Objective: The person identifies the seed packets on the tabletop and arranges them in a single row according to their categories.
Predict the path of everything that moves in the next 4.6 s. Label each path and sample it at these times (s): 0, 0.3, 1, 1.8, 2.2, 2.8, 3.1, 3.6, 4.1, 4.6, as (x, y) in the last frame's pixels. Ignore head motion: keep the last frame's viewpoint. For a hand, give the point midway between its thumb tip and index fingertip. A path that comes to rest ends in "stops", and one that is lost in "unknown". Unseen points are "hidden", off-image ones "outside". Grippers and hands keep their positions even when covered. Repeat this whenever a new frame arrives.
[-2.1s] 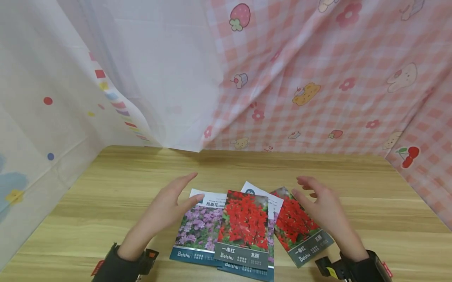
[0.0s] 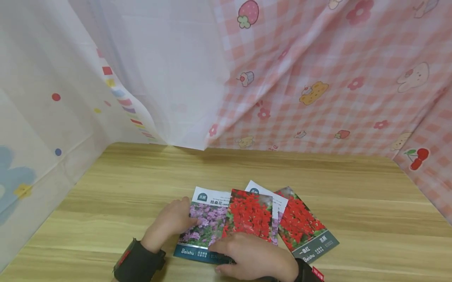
purple flower seed packet: (205, 224) (205, 224) (205, 222) (204, 217) (199, 211) (200, 197) (203, 195) (203, 191) (187, 192) (165, 198)
left hand: (194, 211) (195, 212) (196, 212) (192, 205) (187, 198) (184, 189) (183, 186) (182, 183) (169, 182) (150, 188)
right hand: (211, 255) (213, 258) (214, 259) (214, 251) (219, 238) (229, 214) (228, 211) (226, 208) (211, 207) (187, 208)

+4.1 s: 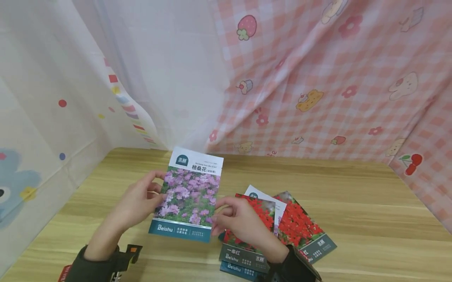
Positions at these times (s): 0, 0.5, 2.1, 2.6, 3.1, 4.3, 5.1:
purple flower seed packet: (188, 194) (166, 200) hidden (142, 210) stops
left hand: (170, 184) (152, 191) unknown
right hand: (211, 210) (188, 211) (169, 235) (177, 233) (194, 221) (232, 215) (235, 235)

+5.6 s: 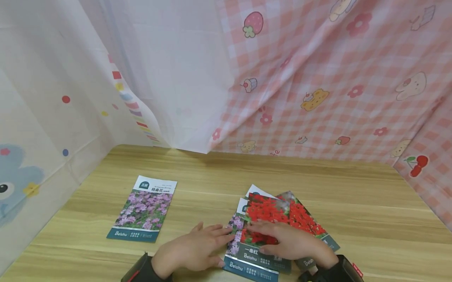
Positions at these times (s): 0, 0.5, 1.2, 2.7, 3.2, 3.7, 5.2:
red flower seed packet: (266, 230) (282, 228) (299, 224) (307, 225) stops
left hand: (230, 245) (232, 243) (235, 233) (233, 226) (234, 228) stops
right hand: (249, 234) (266, 228) (283, 224) (271, 231) unknown

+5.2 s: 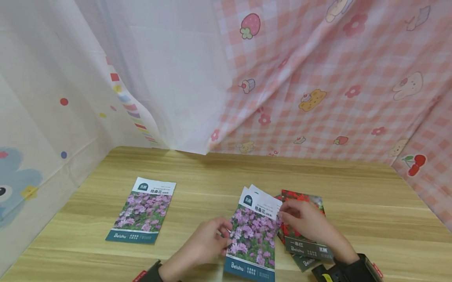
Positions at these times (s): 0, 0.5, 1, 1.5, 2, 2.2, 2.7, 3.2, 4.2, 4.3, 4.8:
purple flower seed packet: (253, 233) (250, 214) (250, 211) (249, 211) (248, 212) (247, 212) (245, 211) (236, 207) (202, 204) (199, 205) (190, 207)
left hand: (232, 232) (225, 220) (225, 218) (224, 217) (225, 215) (224, 214) (222, 212) (215, 206) (186, 197) (184, 198) (177, 200)
right hand: (274, 211) (269, 212) (267, 212) (269, 215) (267, 215) (267, 216) (265, 216) (262, 212) (263, 212) (263, 212) (254, 217)

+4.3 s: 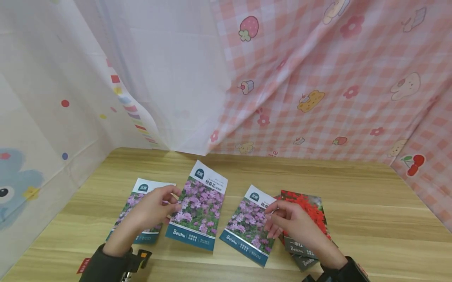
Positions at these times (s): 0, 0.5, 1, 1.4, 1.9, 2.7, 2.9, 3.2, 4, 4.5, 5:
purple flower seed packet: (198, 205) (190, 207) (187, 210) (189, 213) stops
left hand: (184, 198) (176, 200) (172, 205) (169, 210) (169, 212) (184, 206) (186, 210) (185, 216) (186, 215) (188, 210) (210, 215)
right hand: (262, 213) (253, 217) (231, 220) (208, 234) (200, 251) (201, 254) (201, 254) (202, 253) (201, 252) (214, 232) (231, 214)

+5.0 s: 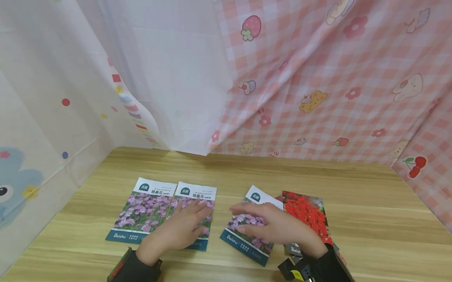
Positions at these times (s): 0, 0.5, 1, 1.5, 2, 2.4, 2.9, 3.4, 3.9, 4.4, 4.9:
purple flower seed packet: (254, 225) (254, 225) (254, 225) (254, 225) (253, 224) (248, 223) (244, 222) (239, 221) stops
left hand: (211, 216) (230, 234) (235, 250) unknown
right hand: (232, 215) (250, 201) (262, 204) (263, 219) (260, 220) (251, 218) (245, 218) (241, 220) unknown

